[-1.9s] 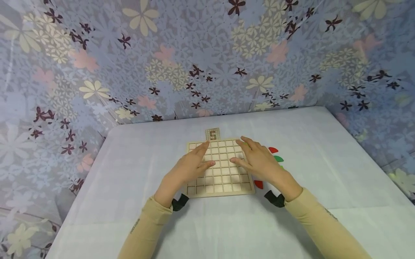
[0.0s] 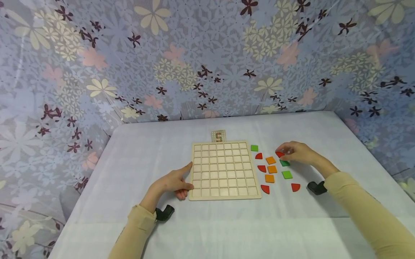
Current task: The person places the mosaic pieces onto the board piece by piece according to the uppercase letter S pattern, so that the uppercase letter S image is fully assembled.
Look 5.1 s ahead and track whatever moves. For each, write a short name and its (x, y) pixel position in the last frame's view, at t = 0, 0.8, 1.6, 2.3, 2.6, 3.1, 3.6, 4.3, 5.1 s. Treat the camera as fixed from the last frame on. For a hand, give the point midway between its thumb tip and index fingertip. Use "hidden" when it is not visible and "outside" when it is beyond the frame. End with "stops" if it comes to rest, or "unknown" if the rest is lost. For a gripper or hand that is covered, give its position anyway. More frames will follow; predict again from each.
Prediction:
red quarter-circle tile: (279, 154) (279, 154) (265, 139) (234, 143) (229, 147) (226, 151) stops
right hand: (281, 155) (281, 155) (267, 140) (237, 144) (231, 149) (229, 153) (229, 153) (244, 133) (276, 144)

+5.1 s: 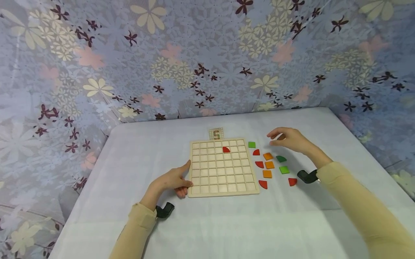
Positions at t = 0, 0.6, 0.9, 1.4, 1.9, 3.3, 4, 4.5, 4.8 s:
orange square tile: (268, 156) (268, 156) (268, 155) (253, 135) (227, 138) (218, 149) stops
right hand: (273, 140) (271, 156) (271, 155) (257, 136) (231, 138) (221, 150) (221, 151) (229, 136) (251, 131)

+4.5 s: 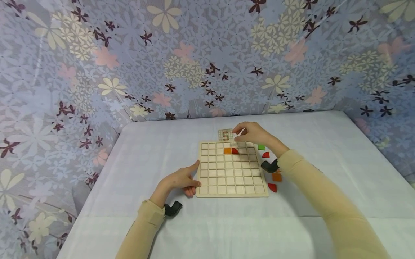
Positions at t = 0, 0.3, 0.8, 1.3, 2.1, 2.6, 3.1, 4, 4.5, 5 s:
red quarter-circle tile: (266, 155) (266, 155) (266, 155) (266, 155) (267, 149) (243, 135) (222, 137) (219, 149) stops
right hand: (239, 137) (261, 131) (277, 140) (272, 154) (270, 149) (248, 136) (228, 137) (224, 150) (223, 150) (233, 130)

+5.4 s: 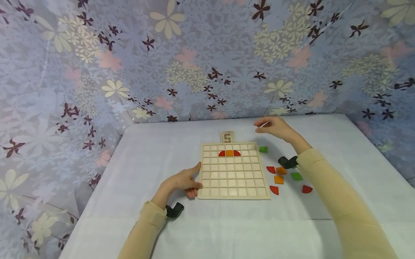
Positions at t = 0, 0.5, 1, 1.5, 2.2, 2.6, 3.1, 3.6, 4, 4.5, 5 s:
green square tile: (263, 149) (263, 149) (263, 149) (262, 145) (237, 137) (225, 143) (221, 154) (221, 159) stops
right hand: (258, 127) (268, 139) (267, 150) (267, 145) (243, 138) (231, 144) (225, 155) (225, 160) (225, 160) (238, 141) (276, 140)

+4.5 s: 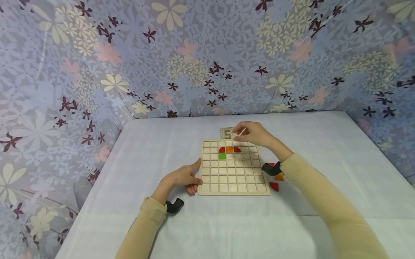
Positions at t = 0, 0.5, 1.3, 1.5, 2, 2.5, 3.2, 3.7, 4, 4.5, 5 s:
red quarter-circle tile: (272, 165) (272, 165) (272, 165) (272, 166) (271, 165) (267, 146) (239, 141) (224, 152) (222, 157) (223, 162) (222, 162)
right hand: (239, 137) (277, 136) (279, 162) (278, 165) (276, 166) (271, 149) (244, 143) (228, 154) (226, 159) (226, 164) (226, 163)

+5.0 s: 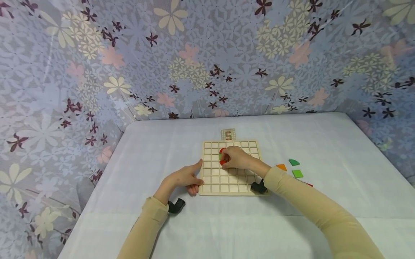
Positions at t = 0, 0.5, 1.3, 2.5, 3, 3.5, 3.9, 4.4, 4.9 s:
orange square tile: (281, 167) (281, 167) (281, 167) (279, 155) (255, 145) (236, 152) (233, 158) (231, 162) (230, 162)
right hand: (227, 164) (244, 137) (293, 141) (282, 156) (258, 146) (241, 153) (237, 159) (235, 163) (234, 163)

